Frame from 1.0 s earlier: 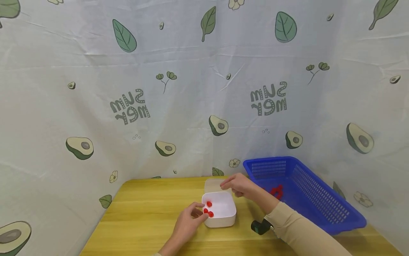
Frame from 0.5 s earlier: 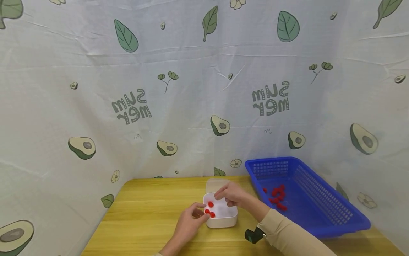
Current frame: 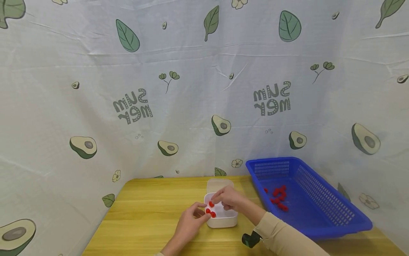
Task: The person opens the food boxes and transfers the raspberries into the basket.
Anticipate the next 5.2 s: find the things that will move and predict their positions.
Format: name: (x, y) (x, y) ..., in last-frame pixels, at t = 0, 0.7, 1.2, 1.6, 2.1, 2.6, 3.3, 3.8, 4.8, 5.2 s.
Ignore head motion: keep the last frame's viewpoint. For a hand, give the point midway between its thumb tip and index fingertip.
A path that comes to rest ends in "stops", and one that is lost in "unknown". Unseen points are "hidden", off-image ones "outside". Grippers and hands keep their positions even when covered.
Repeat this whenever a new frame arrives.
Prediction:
red raspberry: (213, 215) (213, 215) (214, 216) (215, 216) (215, 211) (221, 198) (238, 180) (254, 175) (271, 185) hidden
right hand: (219, 204) (218, 214) (218, 215) (218, 216) (220, 211) (226, 198) (244, 180) (260, 175) (281, 186) (280, 187)

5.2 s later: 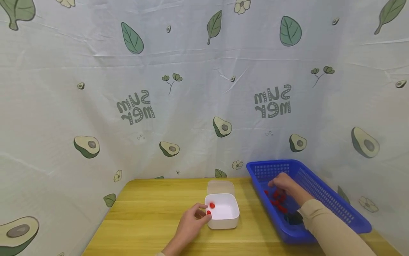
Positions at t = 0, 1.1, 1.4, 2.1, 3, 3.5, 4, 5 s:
right hand: (281, 188) (250, 180) (241, 185) (223, 197) (217, 207) (218, 213) (219, 216) (219, 217)

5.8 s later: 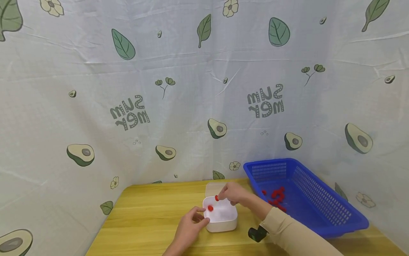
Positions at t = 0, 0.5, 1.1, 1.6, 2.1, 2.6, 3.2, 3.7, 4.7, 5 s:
red raspberry: (217, 198) (232, 183) (255, 177) (265, 182) (270, 188) hidden hidden hidden hidden hidden
right hand: (226, 201) (241, 186) (264, 179) (279, 184) (283, 188) (275, 184) (255, 179) (242, 185) (222, 202) (219, 205)

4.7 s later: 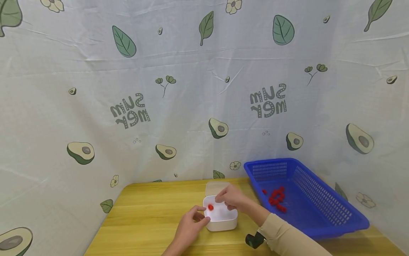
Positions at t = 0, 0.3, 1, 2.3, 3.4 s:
red raspberry: (210, 207) (210, 207) (208, 208) (206, 213) (223, 192)
right hand: (222, 203) (220, 206) (217, 212) (217, 216) (233, 195)

